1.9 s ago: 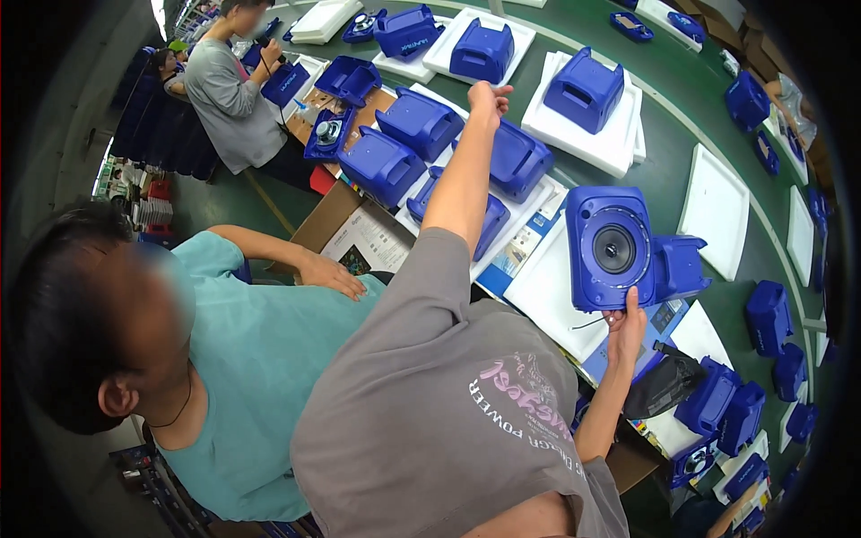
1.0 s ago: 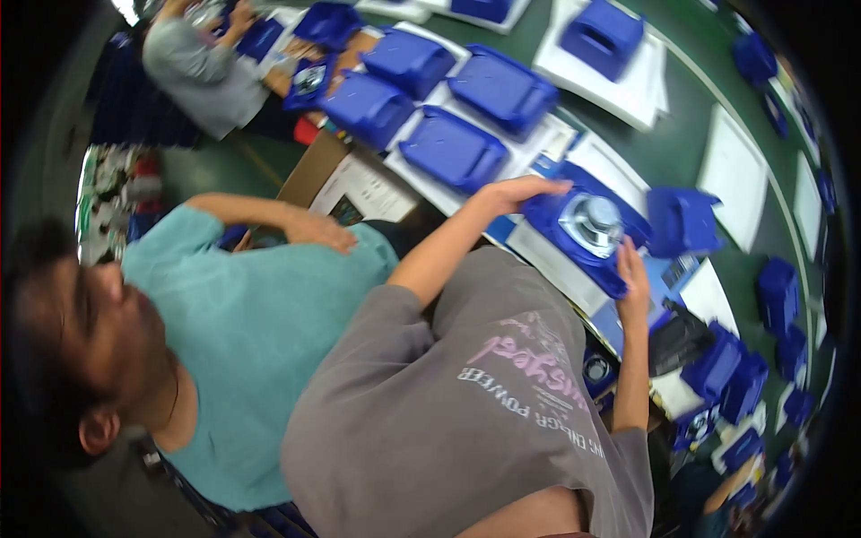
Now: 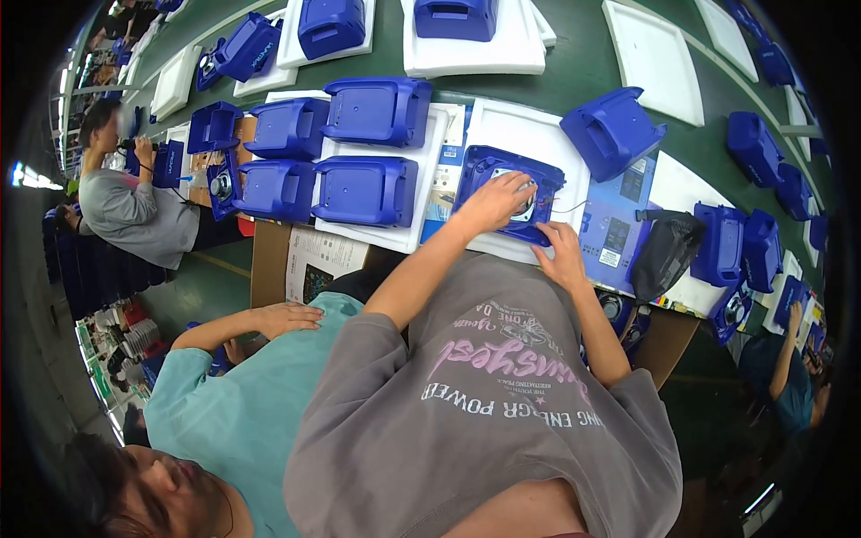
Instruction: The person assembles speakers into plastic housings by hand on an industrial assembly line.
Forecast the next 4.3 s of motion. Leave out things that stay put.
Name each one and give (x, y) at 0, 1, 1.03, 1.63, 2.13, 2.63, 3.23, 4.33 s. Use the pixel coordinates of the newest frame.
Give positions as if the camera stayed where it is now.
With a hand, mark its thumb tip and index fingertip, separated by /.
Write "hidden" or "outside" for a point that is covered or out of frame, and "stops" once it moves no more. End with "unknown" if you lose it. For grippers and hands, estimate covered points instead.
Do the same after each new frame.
blue front panel with speaker: (510, 194) (524, 182) (523, 183) (522, 174) (538, 204) (567, 178) (515, 201) hidden
blue plastic speaker housing: (612, 133) (612, 133) (612, 133) (612, 133) (612, 133) (612, 133) (612, 133) (545, 204)
left hand: (520, 210)/(535, 188) (474, 155)/(475, 160) (477, 157)/(475, 154) (476, 138)/(486, 141) (498, 139)/(507, 129) (508, 194)/(517, 177) (481, 186)/(479, 170) (484, 176)/(500, 184)
right hand: (537, 246)/(543, 221) (556, 217)/(567, 198) (554, 219)/(565, 200) (542, 193)/(554, 159) (580, 199)/(572, 188) (601, 197)/(590, 193) (540, 237)/(537, 230) (619, 198)/(617, 202)

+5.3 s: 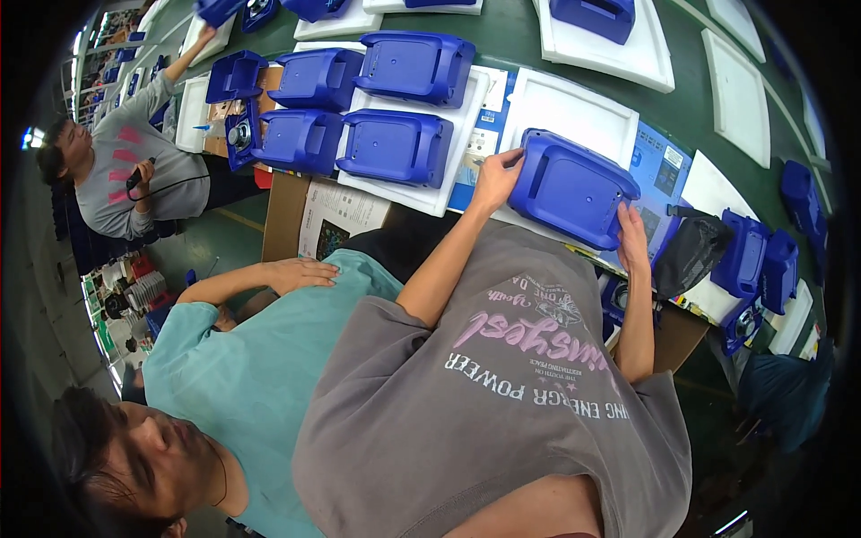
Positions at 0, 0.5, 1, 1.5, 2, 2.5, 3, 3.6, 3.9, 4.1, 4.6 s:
blue plastic speaker housing: (572, 188) (572, 187) (572, 187) (575, 189) (569, 182) (574, 190) (755, 144) (781, 134) (781, 129) (796, 146) (796, 146)
blue plastic speaker housing: (592, 17) (592, 17) (592, 17) (592, 17) (592, 17) (592, 17) (592, 17) (592, 17) (592, 17) (592, 17) (697, 40)
left hand: (526, 158)/(520, 152) (525, 158)/(520, 151) (525, 166)/(519, 154) (521, 173)/(513, 164) (513, 170)/(512, 164) (506, 177)/(503, 160) (741, 108)/(711, 76) (756, 86)/(751, 93) (760, 100)/(754, 95) (779, 104)/(773, 92) (641, 22)/(652, 14)
right hand: (621, 204)/(609, 196) (620, 204)/(608, 199) (621, 199)/(611, 200) (616, 206)/(612, 216) (618, 189)/(602, 197) (607, 216)/(598, 196) (746, 203)/(741, 185) (782, 173)/(774, 160) (784, 168)/(772, 165) (786, 180)/(777, 189) (674, 119)/(682, 116)

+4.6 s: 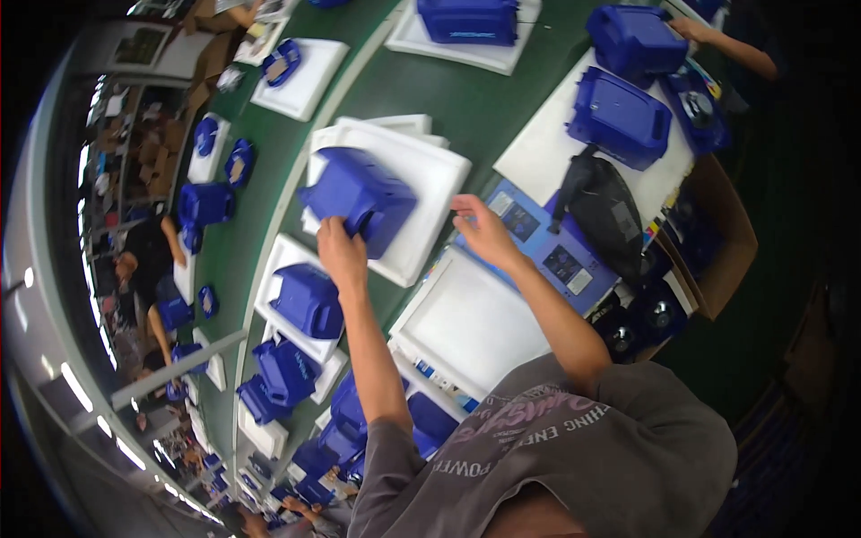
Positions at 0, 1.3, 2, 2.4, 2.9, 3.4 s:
blue plastic speaker housing: (359, 200) (586, 228) (568, 197) (571, 194) (552, 195) (552, 195)
blue plastic speaker housing: (308, 300) (308, 300) (308, 300) (330, 256) (378, 291) (530, 315)
left hand: (355, 231)/(345, 217) (593, 287)/(566, 260) (432, 286)/(424, 280) (344, 277)/(325, 278) (382, 361)/(369, 364) (526, 393)/(524, 387)
right hand: (459, 215)/(459, 196) (621, 188)/(613, 167) (593, 186)/(600, 173) (597, 178)/(603, 169) (552, 211)/(548, 198) (544, 274)/(565, 235)

